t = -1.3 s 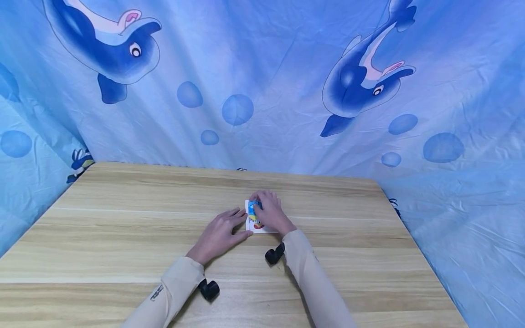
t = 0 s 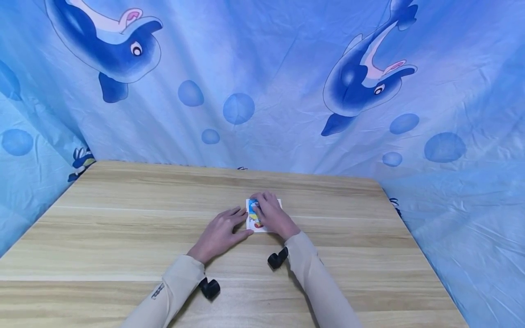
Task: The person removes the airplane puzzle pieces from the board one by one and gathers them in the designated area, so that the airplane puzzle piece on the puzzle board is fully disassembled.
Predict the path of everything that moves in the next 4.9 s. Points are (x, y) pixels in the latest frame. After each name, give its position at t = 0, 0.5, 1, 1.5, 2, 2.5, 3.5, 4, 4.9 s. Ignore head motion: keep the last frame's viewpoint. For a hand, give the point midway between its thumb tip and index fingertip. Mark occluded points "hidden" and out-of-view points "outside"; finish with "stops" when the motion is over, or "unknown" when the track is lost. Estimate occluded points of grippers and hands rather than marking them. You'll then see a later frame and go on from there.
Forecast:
blue puzzle piece with white cloud: (253, 205) (253, 205) (253, 205) (257, 203) (281, 201) (298, 208) (304, 214) stops
right hand: (246, 204) (246, 204) (246, 203) (251, 200) (275, 199) (294, 206) (299, 212) (302, 208) (269, 204)

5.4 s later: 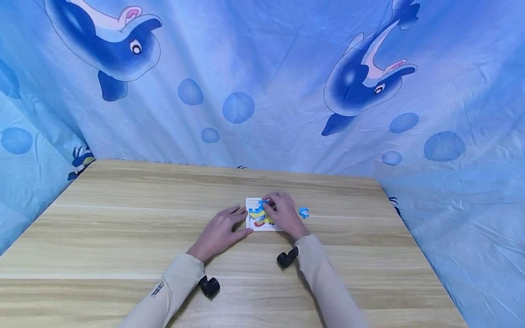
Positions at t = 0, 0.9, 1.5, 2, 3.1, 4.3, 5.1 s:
blue sky puzzle piece: (263, 204) (263, 204) (265, 202) (263, 203) (283, 204) (316, 211) (323, 214)
right hand: (258, 204) (255, 204) (255, 201) (257, 202) (282, 202) (316, 208) (324, 211)

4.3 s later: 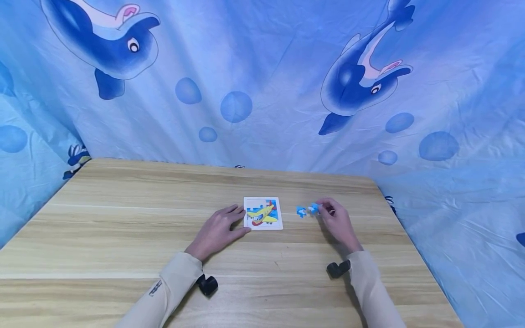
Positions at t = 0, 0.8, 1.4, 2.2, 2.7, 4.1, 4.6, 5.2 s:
right hand: (313, 207) (321, 210) (318, 210) (320, 205) (295, 204) (265, 203) stops

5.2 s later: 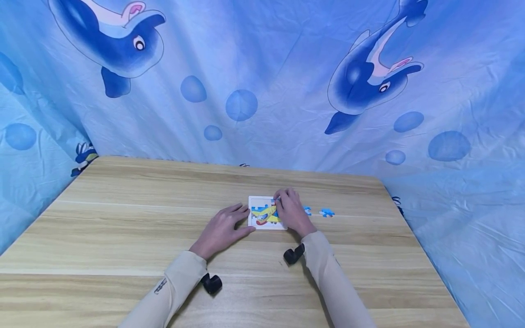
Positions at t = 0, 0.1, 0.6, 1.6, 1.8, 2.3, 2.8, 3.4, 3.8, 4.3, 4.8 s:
puzzle piece with red airplane tail: (275, 203) (275, 203) (276, 203) (277, 202) (277, 202) (278, 202) (283, 202) (304, 206) (316, 210) (330, 212) (343, 215)
right hand: (270, 202) (270, 202) (275, 201) (271, 200) (272, 200) (274, 200) (281, 200) (302, 204) (315, 206) (330, 209) (345, 211)

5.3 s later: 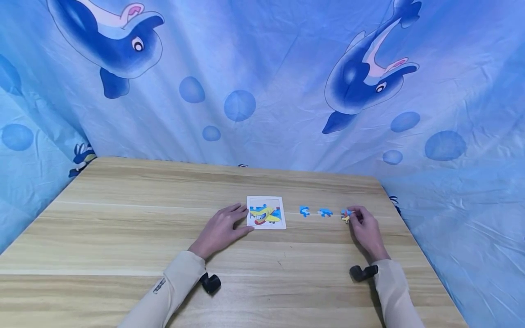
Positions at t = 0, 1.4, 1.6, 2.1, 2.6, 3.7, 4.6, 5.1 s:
right hand: (348, 212) (344, 209) (335, 209) (303, 207) (279, 208) (252, 213) stops

